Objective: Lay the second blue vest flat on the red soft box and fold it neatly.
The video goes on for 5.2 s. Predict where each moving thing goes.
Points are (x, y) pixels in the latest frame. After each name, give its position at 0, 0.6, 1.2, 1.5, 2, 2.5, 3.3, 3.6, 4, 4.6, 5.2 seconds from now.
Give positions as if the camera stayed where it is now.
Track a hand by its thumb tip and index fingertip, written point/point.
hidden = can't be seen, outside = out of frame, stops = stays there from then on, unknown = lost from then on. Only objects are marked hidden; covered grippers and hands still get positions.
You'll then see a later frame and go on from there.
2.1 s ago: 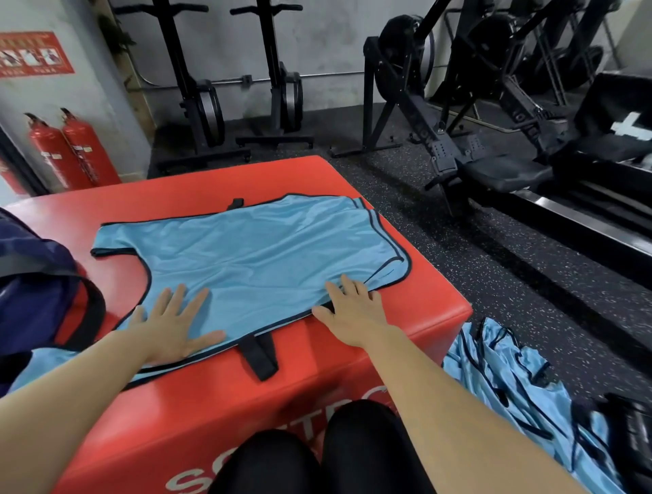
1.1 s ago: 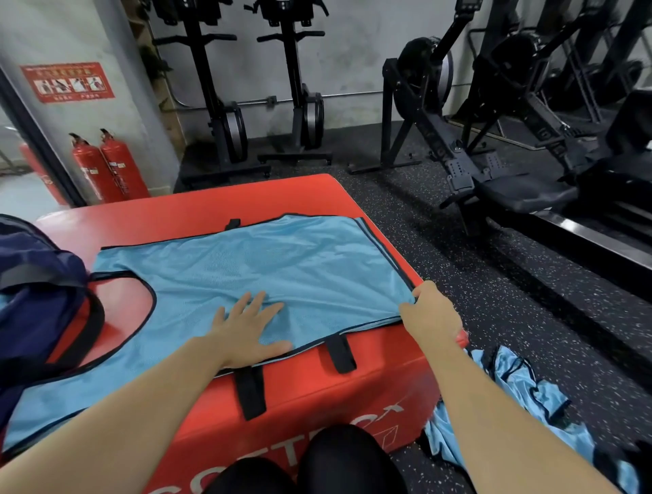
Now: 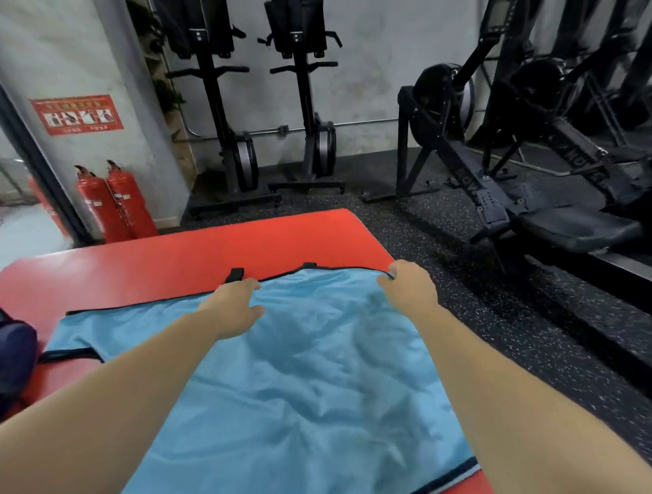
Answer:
light blue vest with black trim: (290, 377) (305, 364) (275, 387) (275, 387) (275, 387) (275, 387) (280, 402) (280, 441) (275, 443) (270, 457) (262, 445)
left hand: (261, 306)/(258, 285) (252, 268)/(254, 269) (269, 327)/(254, 314) (264, 340)/(248, 309) (256, 464)/(233, 382) (254, 376)/(235, 352) (219, 309)/(218, 302) (188, 359)/(208, 328) (245, 332)/(224, 336) (211, 372)/(221, 354) (220, 363)/(219, 352)
right hand: (386, 276)/(399, 282) (391, 253)/(390, 256) (302, 332)/(311, 296) (385, 306)/(404, 281) (378, 402)/(411, 353) (365, 355)/(389, 339) (362, 297)/(363, 294) (382, 349)/(379, 328) (362, 302)/(361, 296) (379, 334)/(378, 333) (327, 364)/(319, 339)

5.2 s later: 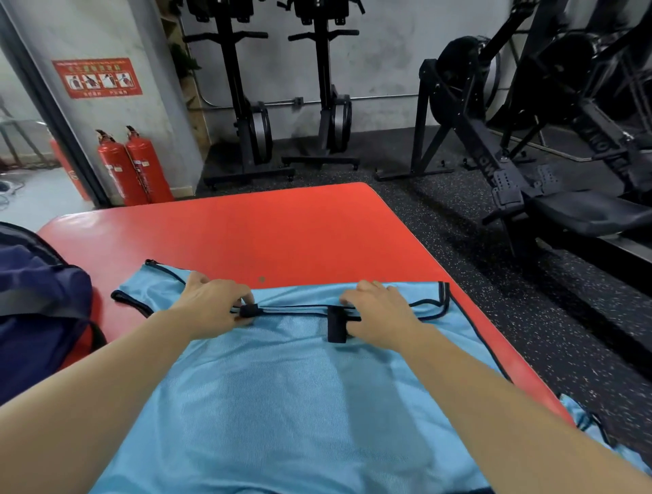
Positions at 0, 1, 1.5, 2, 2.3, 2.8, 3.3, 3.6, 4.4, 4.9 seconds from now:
light blue vest with black trim: (290, 382) (300, 346) (299, 349) (299, 349) (299, 349) (299, 349) (299, 349) (299, 349) (295, 348) (298, 339)
left hand: (255, 311)/(254, 302) (285, 288)/(272, 274) (288, 292)/(268, 267) (279, 283)/(256, 258) (264, 367)/(242, 318) (282, 451)/(257, 363) (287, 420)/(258, 350) (288, 307)/(276, 288) (237, 270)/(228, 262) (221, 222)/(212, 227)
right hand: (350, 317)/(342, 297) (333, 276)/(347, 261) (346, 278)/(353, 254) (345, 267)/(356, 242) (377, 310)/(396, 284) (382, 383)/(408, 336) (358, 382)/(379, 336) (348, 293)/(365, 283) (365, 258)/(370, 254) (382, 225)/(386, 225)

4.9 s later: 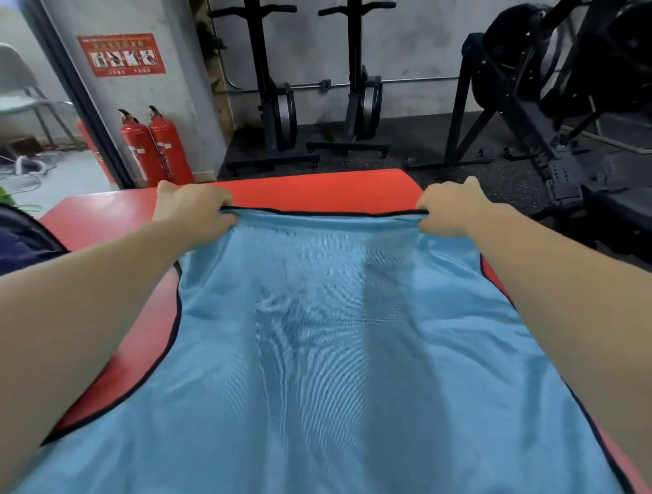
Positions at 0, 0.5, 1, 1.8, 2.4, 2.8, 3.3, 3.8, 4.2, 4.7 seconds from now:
light blue vest with black trim: (321, 351) (330, 390) (322, 421) (327, 428) (332, 461) (329, 450) (321, 450) (318, 424) (342, 399) (343, 384)
left hand: (235, 208)/(225, 214) (205, 375)/(203, 379) (151, 468)/(163, 465) (263, 431)/(238, 473) (265, 466)/outside (407, 470)/(390, 397) outside/(389, 400) outside/(390, 400) (491, 457)/(424, 364) (408, 454)/(370, 368)
right hand: (429, 219)/(436, 220) (490, 357)/(473, 355) (559, 442)/(527, 425) (442, 441)/(433, 433) outside outside outside (603, 464)/(603, 439) (609, 400)/(635, 378) (410, 385)/(446, 340)

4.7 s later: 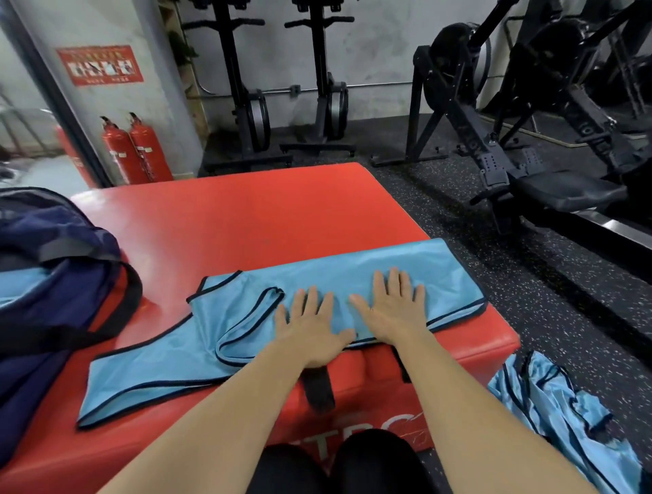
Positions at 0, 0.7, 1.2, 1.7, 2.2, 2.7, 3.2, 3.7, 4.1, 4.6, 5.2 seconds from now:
light blue vest with black trim: (311, 295) (311, 311) (292, 320) (289, 321) (287, 321) (299, 314) (299, 314) (302, 321) (303, 325) (356, 318) (371, 292)
left hand: (351, 328)/(329, 287) (207, 334)/(216, 321) (93, 373)/(82, 382) (82, 392)/(80, 376) (94, 383)/(104, 347) (213, 379)/(200, 333) (197, 361)/(179, 323) (120, 400)/(94, 393) (131, 347)/(123, 346) (292, 307)/(292, 303) (316, 339)/(311, 280)
right hand: (353, 293)/(379, 269) (265, 337)/(279, 298) (264, 336)/(279, 308) (218, 378)/(207, 372) (209, 381)/(193, 373) (235, 366)/(258, 321) (232, 369)/(258, 323) (218, 401)/(243, 347) (205, 401)/(239, 342) (281, 292)/(296, 302) (451, 259)/(442, 258)

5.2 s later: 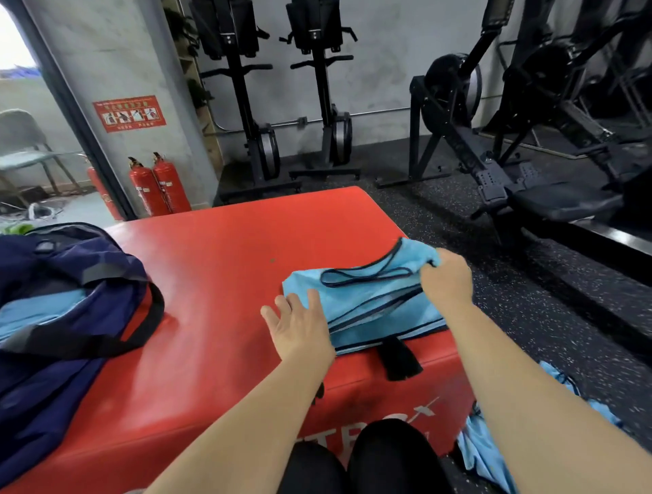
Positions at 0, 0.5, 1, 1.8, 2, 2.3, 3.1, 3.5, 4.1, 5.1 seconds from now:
light blue vest with black trim: (362, 300) (374, 302) (374, 306) (379, 306) (379, 306) (379, 306) (395, 312) (387, 300) (349, 304) (334, 307)
left hand: (314, 342)/(308, 291) (330, 349)/(345, 300) (345, 299)/(336, 279) (385, 285)/(374, 263) (364, 308)/(348, 282) (374, 356)/(354, 297) (420, 265)/(419, 257) (416, 249)/(414, 236) (302, 277)/(317, 276) (356, 333)/(348, 290)
right hand: (431, 268)/(424, 268) (466, 294)/(468, 296) (437, 279)/(448, 272) (394, 320)/(416, 287) (392, 323)/(416, 289) (393, 324)/(416, 290) (446, 300)/(467, 310) (452, 296)/(463, 295) (327, 343)/(337, 327) (355, 346)/(367, 334)

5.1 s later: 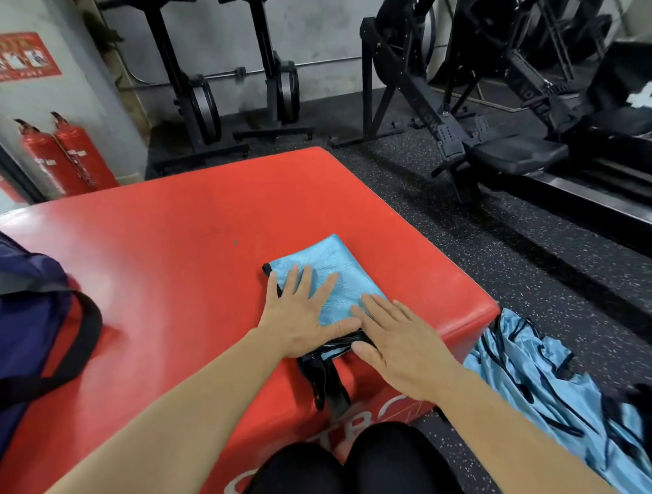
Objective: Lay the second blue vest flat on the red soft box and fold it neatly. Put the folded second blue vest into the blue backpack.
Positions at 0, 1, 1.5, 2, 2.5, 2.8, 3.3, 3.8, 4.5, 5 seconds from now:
light blue vest with black trim: (324, 293) (327, 295) (316, 273) (323, 289) (322, 292) (315, 292) (315, 295) (322, 295) (236, 320) outside
left hand: (355, 322)/(335, 271) (287, 262)/(281, 260) (281, 240)/(281, 231) (280, 295)/(291, 283) (279, 270)/(292, 258) (302, 289)/(283, 265) (280, 299)/(262, 277) (289, 315)/(276, 310) (195, 346)/(184, 334) outside
right hand: (355, 336)/(361, 318) (328, 259)/(325, 223) (338, 242)/(336, 233) (362, 261)/(354, 254) (359, 260)/(341, 246) (324, 297)/(330, 265) (346, 275)/(338, 283) (364, 283)/(371, 277) (283, 300)/(292, 286) outside

